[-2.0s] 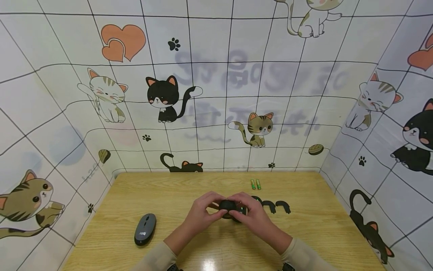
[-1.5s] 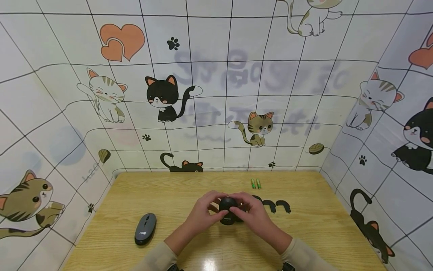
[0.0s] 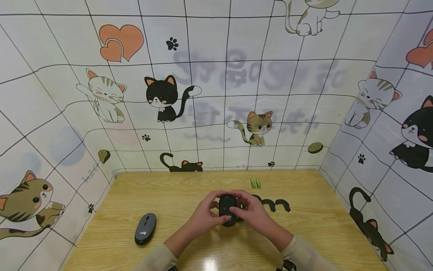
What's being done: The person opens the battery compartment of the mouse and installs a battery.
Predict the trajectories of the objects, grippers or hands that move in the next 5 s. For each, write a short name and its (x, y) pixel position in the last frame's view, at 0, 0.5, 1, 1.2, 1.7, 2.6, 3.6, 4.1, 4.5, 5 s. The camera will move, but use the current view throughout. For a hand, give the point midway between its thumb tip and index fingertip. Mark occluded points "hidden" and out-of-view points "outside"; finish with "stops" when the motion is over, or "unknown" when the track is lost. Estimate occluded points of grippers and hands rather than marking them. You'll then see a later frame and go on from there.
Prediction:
black curved battery cover: (228, 198) (227, 199) (228, 198) (228, 198) (232, 192) (240, 186) (258, 188) (274, 187) (284, 191) (293, 195)
right hand: (231, 201) (231, 202) (231, 202) (231, 201) (236, 195) (243, 189) (261, 190) (277, 188) (286, 193) (296, 197)

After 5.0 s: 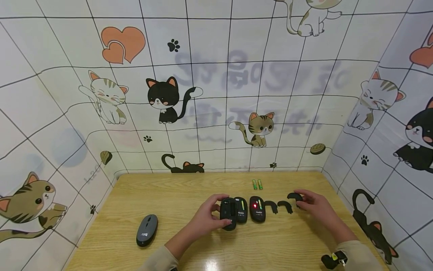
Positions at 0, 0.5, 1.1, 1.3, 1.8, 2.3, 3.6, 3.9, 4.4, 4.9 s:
right hand: (298, 198) (302, 201) (301, 203) (302, 203) (302, 203) (295, 195) (262, 183) (261, 184) (262, 184) (265, 182)

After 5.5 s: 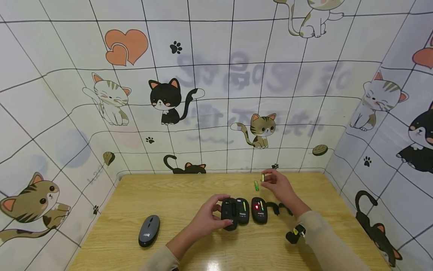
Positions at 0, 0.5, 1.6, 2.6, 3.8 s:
green battery: (262, 178) (256, 179) (242, 191) (234, 202) (233, 206)
right hand: (265, 179) (257, 181) (245, 189) (236, 199) (234, 204)

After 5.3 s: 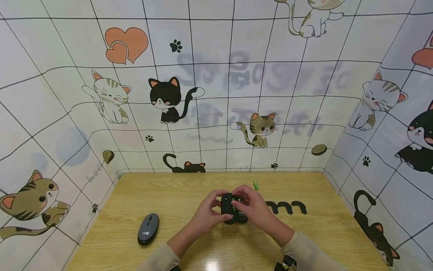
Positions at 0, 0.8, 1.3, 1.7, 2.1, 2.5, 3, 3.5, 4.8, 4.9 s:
black wireless mouse: (229, 209) (229, 209) (229, 209) (227, 207) (227, 207) (226, 207) (224, 208) (218, 207) stops
green battery: (233, 205) (234, 207) (234, 206) (231, 203) (231, 202) (230, 202) (228, 202) (221, 201) stops
left hand: (234, 205) (234, 205) (233, 206) (231, 203) (230, 202) (230, 203) (227, 208) (220, 207) stops
right hand: (235, 200) (236, 200) (235, 201) (233, 205) (232, 209) (231, 209) (228, 210) (221, 208) stops

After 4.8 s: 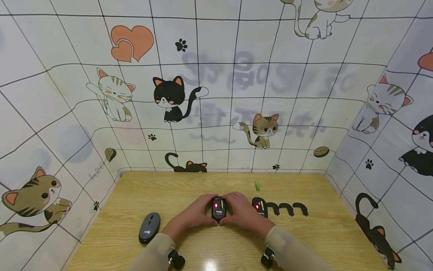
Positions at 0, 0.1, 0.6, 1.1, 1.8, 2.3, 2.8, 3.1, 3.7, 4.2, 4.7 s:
left hand: (220, 209) (220, 209) (221, 209) (215, 206) (193, 206) (172, 211) (159, 214) (154, 219) (150, 226) (149, 228) (152, 228)
right hand: (222, 210) (223, 210) (224, 209) (220, 208) (204, 210) (190, 217) (177, 221) (169, 222) (157, 223) (152, 230) (152, 229)

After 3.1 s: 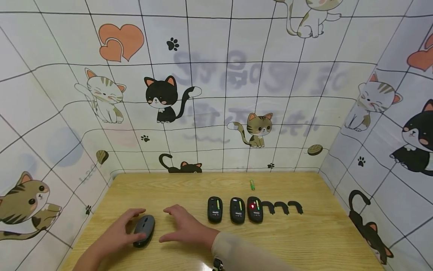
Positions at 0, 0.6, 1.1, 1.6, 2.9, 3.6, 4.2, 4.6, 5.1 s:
gray wireless mouse: (143, 230) (144, 230) (144, 231) (144, 231) (172, 218) (194, 212) (213, 211) (220, 210) (222, 209)
left hand: (149, 222) (144, 229) (143, 231) (146, 231) (174, 218) (196, 213) (214, 211) (222, 211) (224, 210)
right hand: (164, 224) (151, 226) (146, 233) (146, 232) (173, 219) (197, 213) (215, 211) (223, 211) (226, 210)

